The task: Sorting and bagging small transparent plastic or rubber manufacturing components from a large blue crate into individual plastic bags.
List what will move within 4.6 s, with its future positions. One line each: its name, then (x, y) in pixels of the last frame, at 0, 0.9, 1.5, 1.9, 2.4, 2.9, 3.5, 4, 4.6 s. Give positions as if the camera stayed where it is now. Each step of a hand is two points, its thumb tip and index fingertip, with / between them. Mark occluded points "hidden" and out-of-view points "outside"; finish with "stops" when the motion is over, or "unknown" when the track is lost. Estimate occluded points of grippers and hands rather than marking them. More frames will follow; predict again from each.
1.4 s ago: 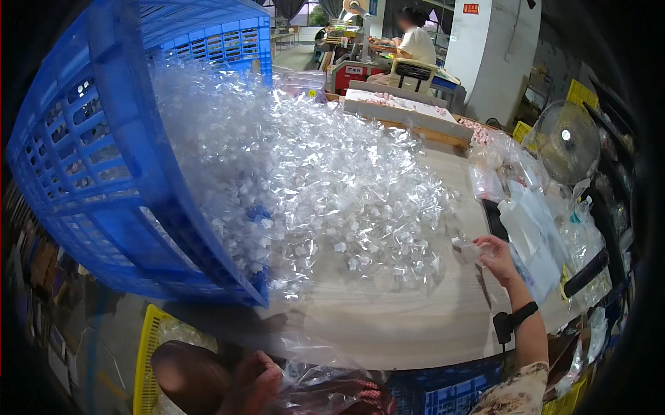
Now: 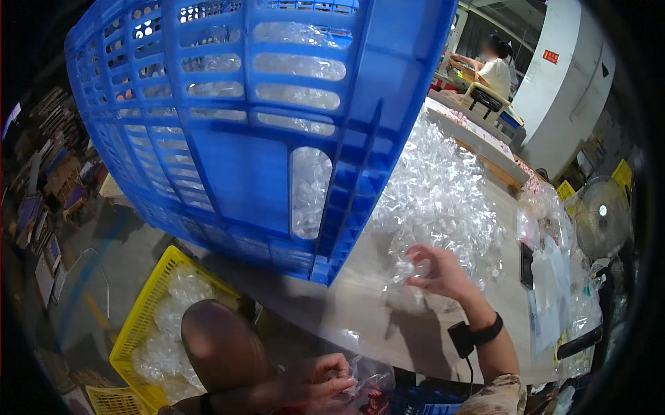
small wrapped pinkish component: hidden (394, 205) (427, 204) (445, 203) (466, 202) (460, 214) (463, 234) (483, 194) (476, 191)
right hand: (406, 282)/(411, 256) (421, 265)/(424, 236) (468, 214)/(462, 208) (440, 182)/(440, 186) (462, 194)/(463, 201) (451, 216)/(452, 203) (454, 238)/(455, 230) (484, 185)/(481, 178) (469, 166)/(471, 167)

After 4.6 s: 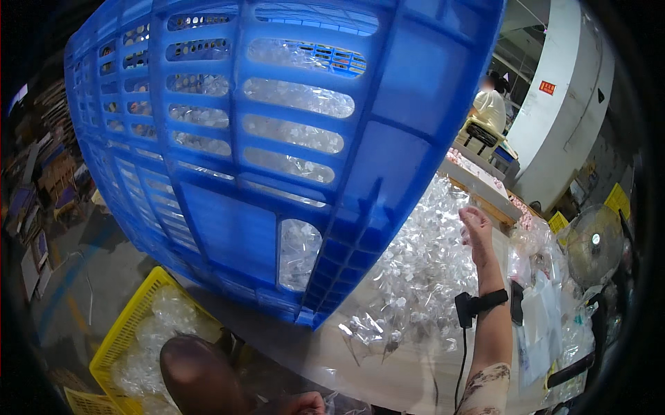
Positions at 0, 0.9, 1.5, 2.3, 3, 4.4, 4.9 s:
clear plastic bag: (343, 405) (344, 404) (349, 409) (369, 412) outside (305, 414) (318, 407)
small wrapped pinkish component: (467, 234) (493, 248) (496, 259) hidden hidden hidden hidden
left hand: outside (324, 413)/(317, 412) (328, 414)/(322, 412) (323, 404)/(320, 403) outside/(329, 410) (248, 403)/(250, 368) (278, 413)/(283, 366)
right hand: (462, 210)/(463, 210) (497, 226)/(496, 224) (504, 235)/(503, 233) unknown

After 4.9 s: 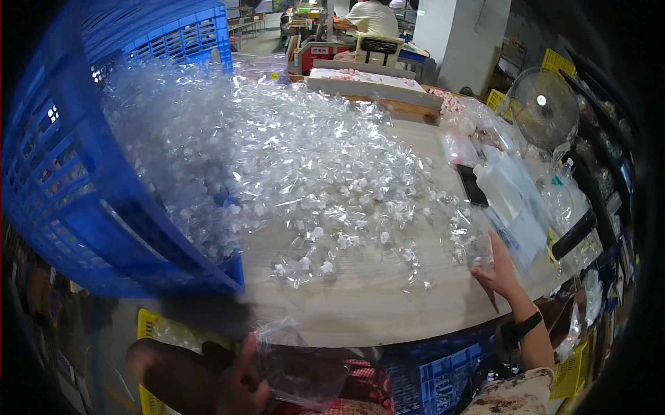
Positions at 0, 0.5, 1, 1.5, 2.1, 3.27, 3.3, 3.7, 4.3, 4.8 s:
clear plastic bag: (298, 368) (296, 373) (298, 373) (294, 371) (296, 373) (278, 368) (278, 367) (302, 383) (304, 374) (308, 380)
handful of clear wrapped components: (468, 247) (468, 247) (468, 247) (453, 248) (453, 269) hidden hidden hidden hidden hidden
left hand: (264, 387)/(245, 339) (254, 384)/(241, 338) (255, 387)/(240, 340) (253, 387)/(234, 338) (251, 385)/(239, 340) (287, 411)/(285, 367) (287, 411)/(283, 367) (288, 396)/(283, 368) (279, 376)/(259, 345) (277, 396)/(277, 346)
right hand: (478, 266)/(490, 232) (508, 254)/(500, 238) (480, 209)/(482, 200) (453, 257)/(447, 237) (452, 287)/(448, 264) (296, 369)/(289, 366) (304, 367)/(296, 365) (286, 351)/(279, 351) (300, 371)/(295, 374) (357, 378)/(333, 369)

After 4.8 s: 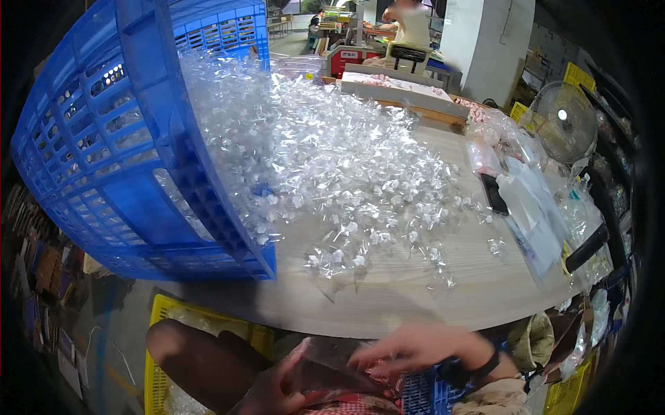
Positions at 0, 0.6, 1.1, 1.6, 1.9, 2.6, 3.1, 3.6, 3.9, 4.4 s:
clear plastic bag: (330, 373) (332, 367) (339, 369) (334, 371) (336, 373) (333, 375) (327, 370) (330, 368) (320, 363) (336, 371)
handful of clear wrapped components: (480, 213) (479, 219) (470, 198) (496, 229) (501, 241) (322, 373) hidden hidden hidden hidden
small clear wrapper: hidden hidden hidden (441, 290) (441, 290) (441, 290) (441, 290) (454, 293) (496, 288) hidden
left hand: (297, 388)/(304, 338) (293, 389)/(296, 341) (297, 392)/(300, 343) (295, 391)/(300, 342) (296, 393)/(302, 343) (310, 393)/(305, 345) (291, 387)/(290, 339) (294, 390)/(292, 336) (281, 390)/(285, 341) (298, 384)/(300, 333)
right hand: (380, 373)/(357, 363) (486, 240)/(488, 219) (467, 200)/(470, 190) (490, 226)/(495, 225) (499, 237)/(504, 233) (313, 360)/(304, 364) (378, 341)/(372, 326) (449, 302)/(451, 293) (477, 292)/(475, 282) (597, 328)/(609, 316)

